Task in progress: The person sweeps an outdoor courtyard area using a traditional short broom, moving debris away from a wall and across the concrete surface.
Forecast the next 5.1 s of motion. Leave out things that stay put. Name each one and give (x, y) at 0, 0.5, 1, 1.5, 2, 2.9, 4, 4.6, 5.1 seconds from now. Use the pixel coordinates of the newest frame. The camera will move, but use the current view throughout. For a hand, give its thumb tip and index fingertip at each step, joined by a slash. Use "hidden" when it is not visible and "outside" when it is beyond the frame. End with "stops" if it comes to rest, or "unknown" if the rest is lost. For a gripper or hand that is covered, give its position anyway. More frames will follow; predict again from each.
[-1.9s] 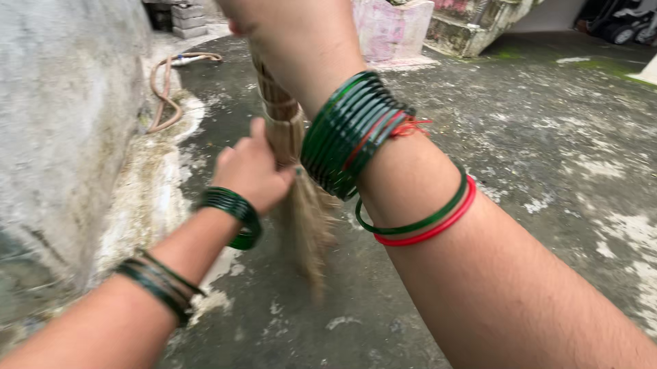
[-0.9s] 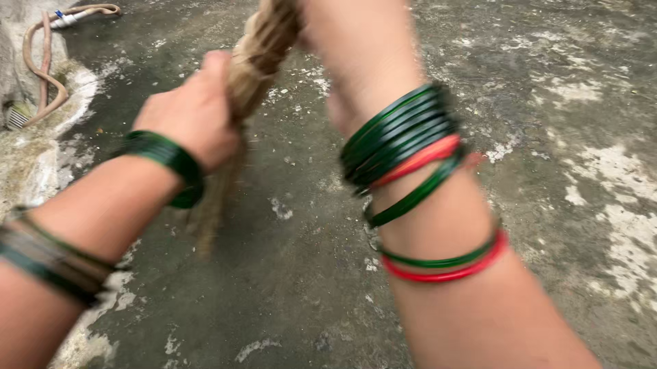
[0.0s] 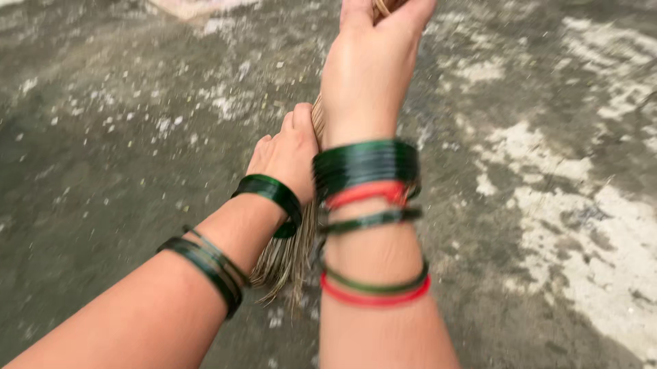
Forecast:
short straw broom: (319, 118) (86, 126) outside outside outside outside outside (233, 96) (222, 38)
left hand: (321, 145)/(304, 115) (68, 178)/(50, 122) outside outside outside outside outside (244, 143)/(222, 108) (218, 102)/(192, 65)
right hand: outside (97, 88)/(107, 71) outside outside outside outside outside (209, 55)/(213, 11) outside

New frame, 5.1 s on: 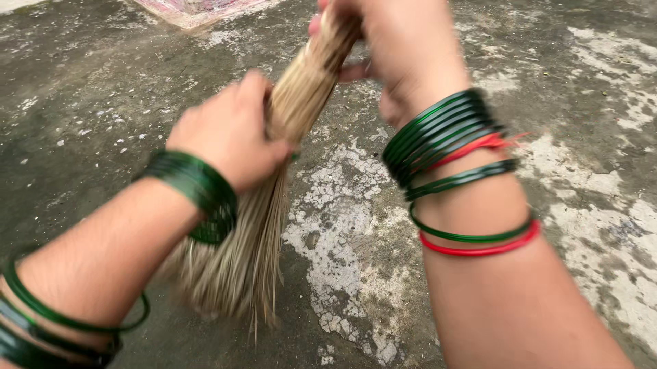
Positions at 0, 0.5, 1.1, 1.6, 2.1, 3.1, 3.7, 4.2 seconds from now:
short straw broom: (308, 82) (412, 71) (95, 111) (171, 99) outside outside (112, 96) (49, 30)
left hand: (294, 144)/(266, 107) (401, 96)/(381, 81) (77, 136)/(78, 117) (190, 131)/(188, 118) outside outside (152, 139)/(123, 101) (95, 68)/(44, 14)
right hand: (334, 27)/(329, 28) (421, 18)/outside (81, 58)/(101, 80) (119, 40)/(137, 43) outside unknown

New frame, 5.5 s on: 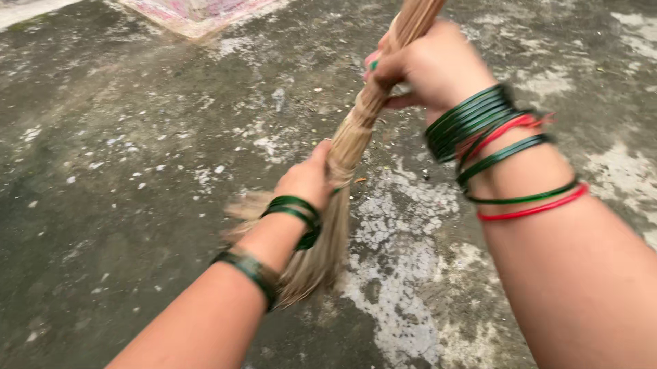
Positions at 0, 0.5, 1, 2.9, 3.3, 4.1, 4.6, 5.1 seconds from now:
short straw broom: (356, 128) (475, 53) (462, 119) (53, 18) (133, 79) (166, 83) outside (305, 81)
left hand: (333, 180)/(327, 143) (435, 70)/(440, 49) (413, 148)/(418, 122) (52, 50)/(22, 21) (142, 109)/(126, 93) (154, 108)/(158, 95) (320, 47)/(328, 6) (283, 106)/(294, 93)
right hand: (381, 74)/(385, 55) (562, 26)/(553, 29) (519, 74)/(521, 75) outside (117, 48)/(124, 46) (164, 31)/(165, 29) outside (312, 46)/(313, 39)

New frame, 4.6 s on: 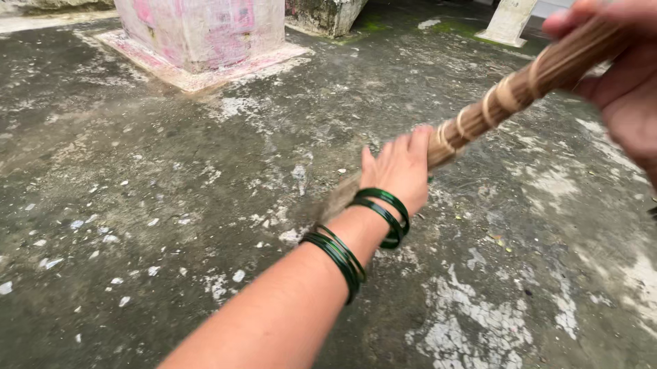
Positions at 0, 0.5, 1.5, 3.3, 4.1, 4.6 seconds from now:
short straw broom: (454, 135) (387, 202) (219, 155) (137, 7) (266, 102) (300, 30)
left hand: (414, 171)/(427, 131) (340, 215)/(349, 199) (237, 171)/(196, 145) (149, 33)/(129, 19) (247, 128)/(230, 120) (299, 50)/(300, 19)
right hand: (577, 45)/(579, 27) (432, 186)/(427, 174) (259, 121)/(267, 107) outside (311, 62)/(302, 65) unknown

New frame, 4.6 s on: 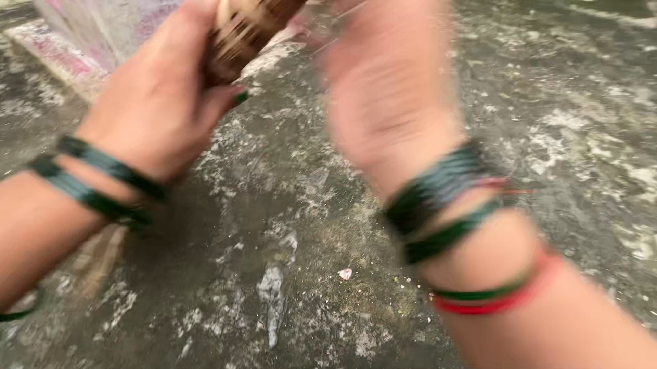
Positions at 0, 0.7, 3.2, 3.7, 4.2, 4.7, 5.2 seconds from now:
short straw broom: (228, 51) (477, 139) (336, 123) (567, 153) outside outside outside
left hand: (235, 96)/(223, 25) (420, 183)/(442, 109) (294, 134)/(289, 105) (491, 198)/(518, 156) (609, 211)/(640, 97) (585, 286)/(654, 238) outside

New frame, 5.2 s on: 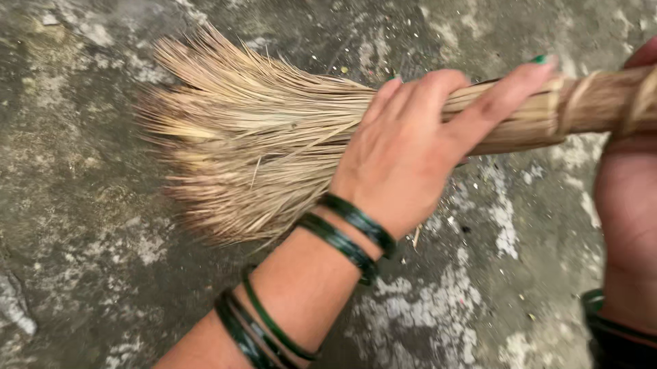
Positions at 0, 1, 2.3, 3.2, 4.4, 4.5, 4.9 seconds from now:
short straw broom: (513, 115) outside outside outside outside outside hidden
left hand: (430, 121)/(524, 84) outside/(496, 258) outside outside outside outside unknown

